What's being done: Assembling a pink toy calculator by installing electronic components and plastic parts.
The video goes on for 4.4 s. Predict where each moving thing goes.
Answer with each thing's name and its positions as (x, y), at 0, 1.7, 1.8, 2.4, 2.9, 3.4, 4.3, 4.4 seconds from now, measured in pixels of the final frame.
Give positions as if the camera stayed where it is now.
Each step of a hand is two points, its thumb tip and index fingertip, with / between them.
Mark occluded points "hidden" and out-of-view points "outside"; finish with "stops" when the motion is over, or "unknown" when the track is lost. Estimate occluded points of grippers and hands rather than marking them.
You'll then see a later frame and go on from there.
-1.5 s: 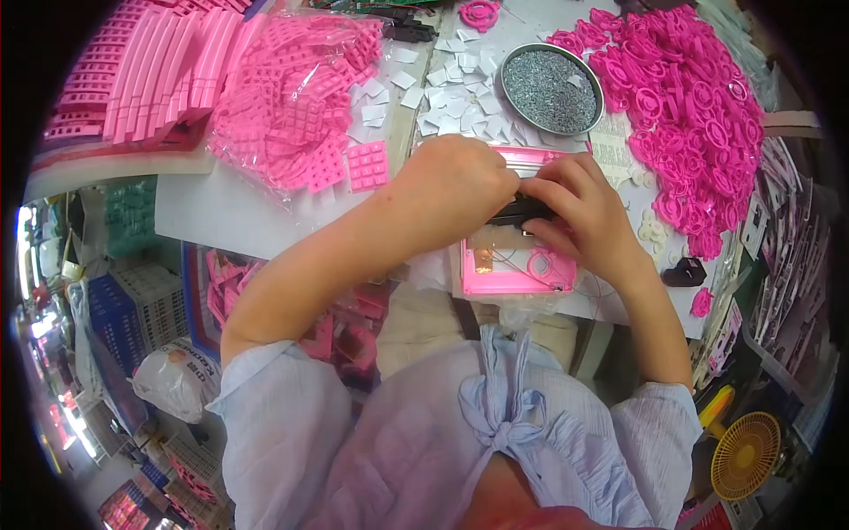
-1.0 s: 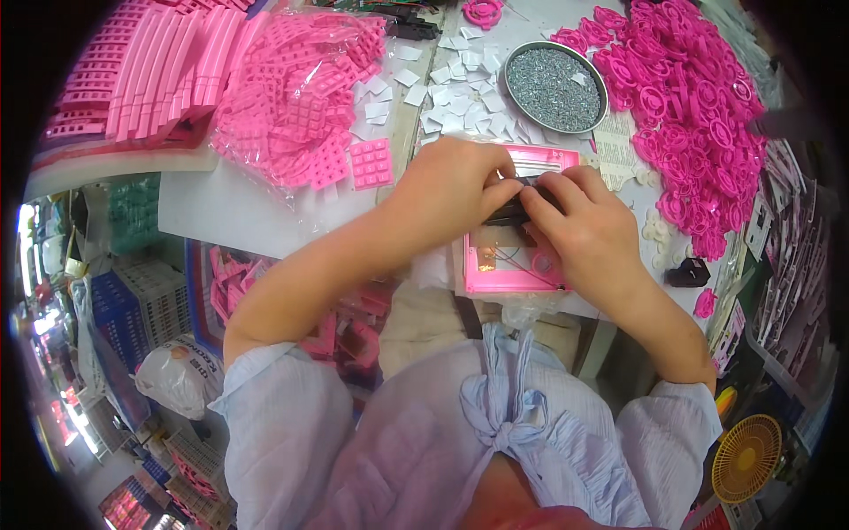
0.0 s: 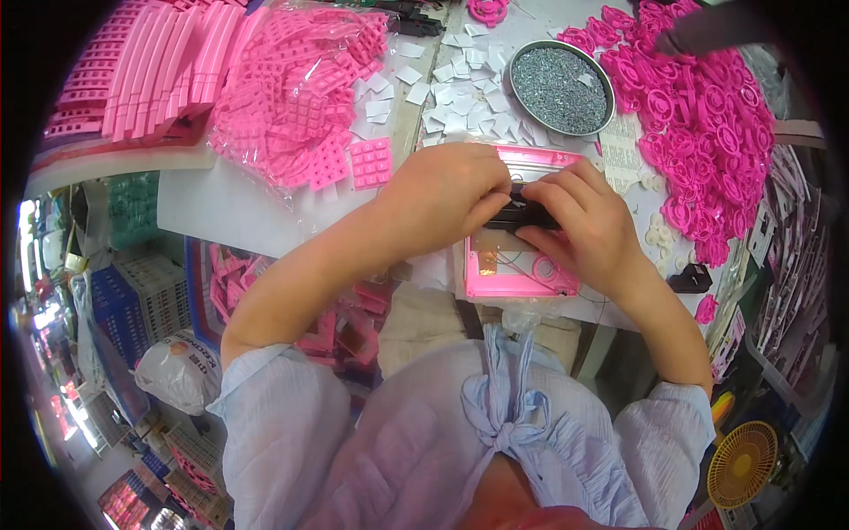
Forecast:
black plastic mechanism: (520, 212) (501, 222) (503, 222) (518, 214) (518, 214) (518, 214) (521, 222) (521, 221)
gray electric screwdriver: (716, 29) (716, 29) (716, 29) (708, 20) (736, 100) (743, 322) (703, 258) (702, 259)
left hand: (500, 204)/(493, 194) (502, 203)/(495, 195) (506, 201)/(499, 190) (563, 98)/(556, 90) (558, 68)/(546, 72) (533, 240)/(544, 235) (504, 245)/(503, 203) (505, 246)/(503, 203)

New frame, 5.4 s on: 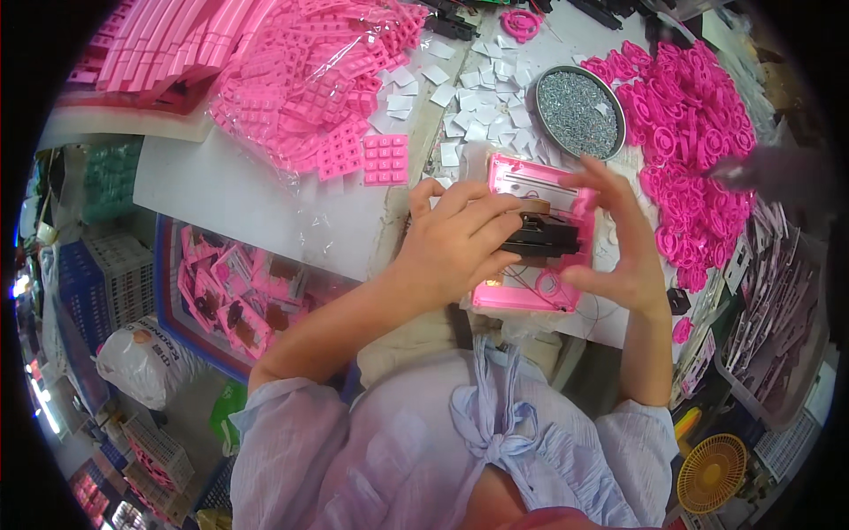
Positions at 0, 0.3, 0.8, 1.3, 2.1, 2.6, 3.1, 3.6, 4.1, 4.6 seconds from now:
pink toy casing with circuit board: (533, 268) (533, 268) (533, 268) (533, 268) (545, 236) (541, 239) (539, 234) (545, 249) (541, 235) (541, 235)
black plastic mechanism: (537, 237) (527, 229) (554, 188) (537, 183) (541, 176) (539, 180) (545, 169) (555, 163) (553, 162) (545, 179)
left hand: (506, 259)/(513, 222) (502, 252)/(500, 193) (509, 232)/(515, 177) (516, 231)/(520, 172) (512, 222)/(521, 166) (504, 224)/(522, 166) (502, 222)/(512, 168) (508, 229)/(530, 205) (521, 231)/(540, 194) (498, 253)/(518, 225)
right hand: (563, 272)/(582, 165) (560, 251)/(559, 213) (579, 176)/(587, 182) (563, 210)/(564, 177) (560, 203)/(565, 172) (563, 200)/(563, 169) (568, 186)/(567, 158) (569, 187)/(580, 166) (568, 187)/(577, 166) (560, 207)/(570, 185)

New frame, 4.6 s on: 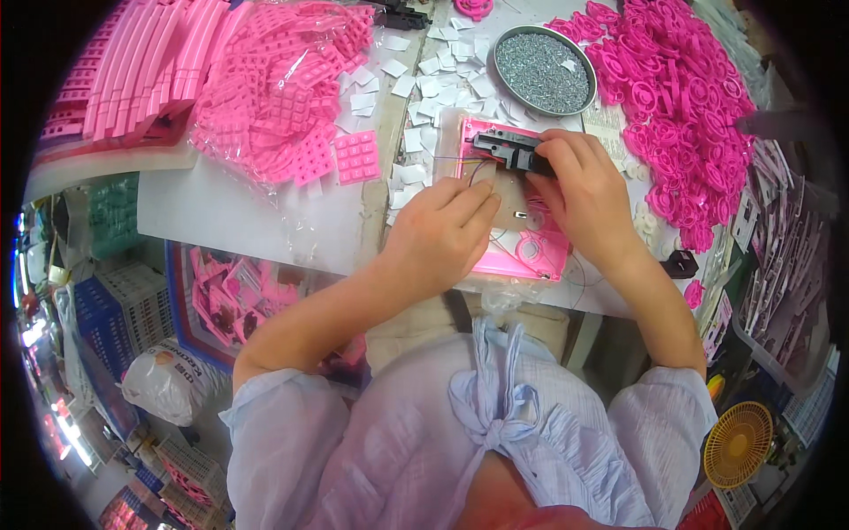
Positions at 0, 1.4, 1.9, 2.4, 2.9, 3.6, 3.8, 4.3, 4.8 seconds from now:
gray electric screwdriver: (783, 126) (783, 126) (783, 126) (783, 126) (706, 70) (752, 237) (751, 243) (748, 226) (740, 189)
left hand: (481, 232)/(496, 201) (484, 237)/(498, 207) (484, 237)/(497, 208) (509, 96)/(501, 80) (547, 76)/(537, 74) (542, 212)/(546, 207) (536, 222)/(543, 215) (518, 224)/(525, 183) (525, 228)/(530, 186)
right hand: (538, 178)/(543, 153) (554, 170)/(544, 136) (545, 170)/(532, 140) (765, 235)/(768, 193) (685, 51)/(677, 3) (721, 236)/(732, 157) (707, 244)/(717, 158) (685, 212)/(695, 149) (652, 157)/(671, 122)

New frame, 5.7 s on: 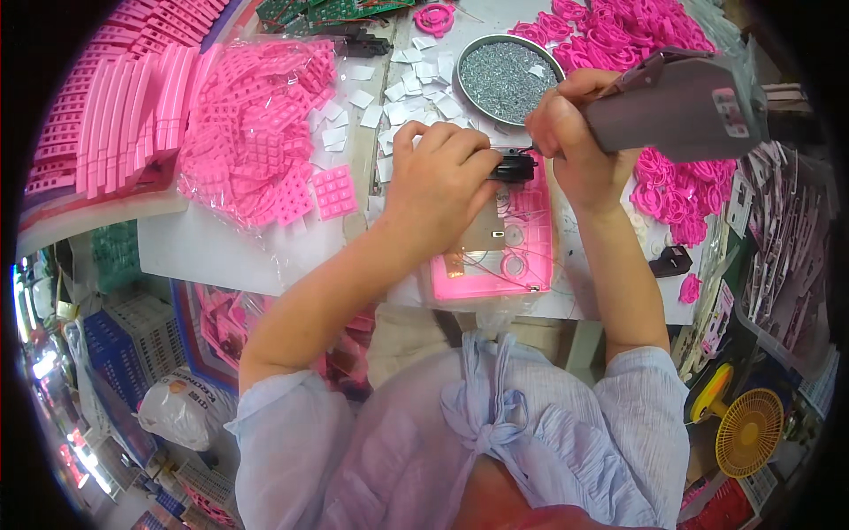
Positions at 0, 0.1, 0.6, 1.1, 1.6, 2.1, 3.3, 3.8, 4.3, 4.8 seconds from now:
pink toy casing with circuit board: (504, 232) (504, 232) (440, 238) hidden hidden hidden hidden hidden hidden hidden
black plastic mechanism: (511, 166) (509, 168) (377, 221) hidden hidden hidden hidden hidden hidden hidden
gray electric screwdriver: (663, 113) (655, 113) (686, 52) stops
magenta ring knob: hidden hidden hidden hidden (561, 243) (513, 233) stops
pink toy casing with keypad holes: hidden hidden hidden hidden hidden hidden (56, 207) (417, 184) (516, 204) (539, 190)
printed cartoon faceplate: hidden hidden hidden hidden hidden hidden hidden hidden (517, 217) (477, 234)
left hand: (490, 188)/(496, 158) (491, 189)/(496, 158) (377, 250)/(371, 170) (317, 351)/(309, 313) (545, 246)/(543, 236) (503, 291)/(512, 254) (138, 119)/(122, 102) (386, 222)/(356, 155) (458, 239)/(474, 216) (463, 261)/(392, 179)
right hand: (548, 102)/(559, 78) (534, 109)/(547, 87) (658, 119)/(670, 86) (617, 88)/(635, 60) (573, 248)/(581, 214) (517, 211)/(524, 205) (686, 258)/(693, 247) (752, 225)/(756, 216) (571, 236)/(601, 194) (517, 275)/(536, 199)

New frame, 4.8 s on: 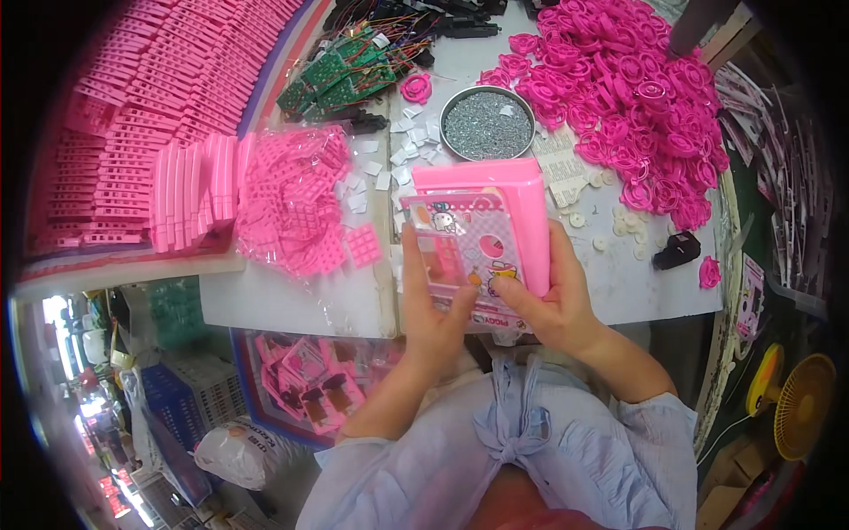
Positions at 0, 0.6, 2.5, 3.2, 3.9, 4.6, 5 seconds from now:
pink toy casing with keypad holes: (511, 212) (497, 229) (497, 270) (481, 239) (476, 231) (467, 240) (467, 240)
printed cartoon faceplate: (467, 258) (469, 268) (486, 233) (472, 212) stops
magenta ring knob: hidden hidden hidden hidden (559, 179) (583, 163) (583, 163)
left hand: (465, 284)/(398, 228) (476, 295)/(414, 237) (431, 257)/(452, 236) (478, 289)/(494, 265) (497, 261)/(507, 242) (513, 309)/(514, 266) (499, 301)/(501, 263)
right hand: (499, 283)/(509, 220) (501, 298)/(505, 225) (546, 251)/(521, 213) (524, 253)/(517, 207) (561, 196)/(550, 175) (580, 229)/(582, 220) (582, 214)/(585, 208)

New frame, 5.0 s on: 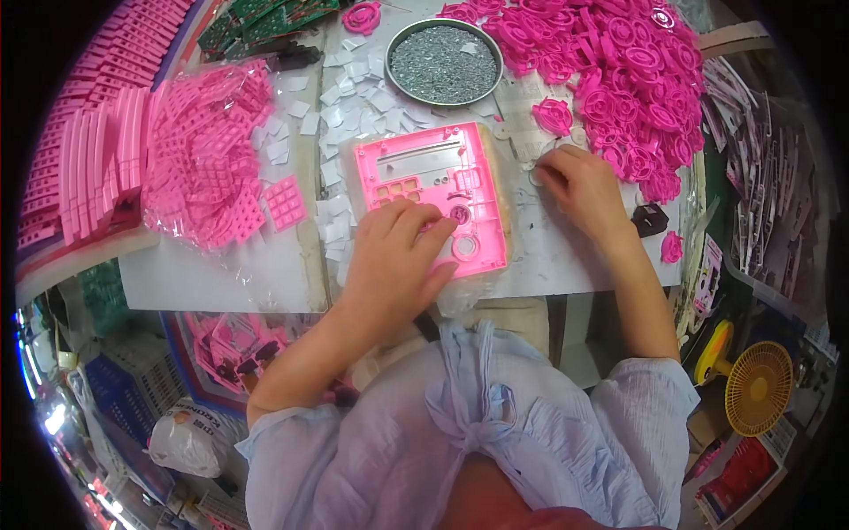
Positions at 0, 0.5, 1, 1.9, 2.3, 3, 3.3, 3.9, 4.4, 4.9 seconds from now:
gray electric screwdriver: (676, 49) (676, 49) (676, 49) (679, 138) (661, 238) (594, 205) (561, 137) (655, 43) stops
small white plastic disc: (536, 176) (455, 216) (456, 215) (457, 214) (457, 214) (457, 214) (457, 214) (457, 214) hidden hidden
pink button keypad: (284, 203) (284, 203) (284, 203) (284, 203) (284, 203) (284, 203) (284, 203) (304, 217) (403, 214) (396, 210)
left hand: (446, 267)/(450, 224) (438, 261)/(442, 235) (434, 244)/(438, 215) (460, 134)/(456, 127) (466, 249)/(463, 245) (448, 241)/(448, 235) (444, 239)/(451, 228) (305, 242)/(299, 209) (383, 254)/(371, 225) (357, 247)/(353, 222)
right hand: (543, 171)/(546, 164) (467, 209)/(472, 204) (467, 208)/(468, 190) unknown

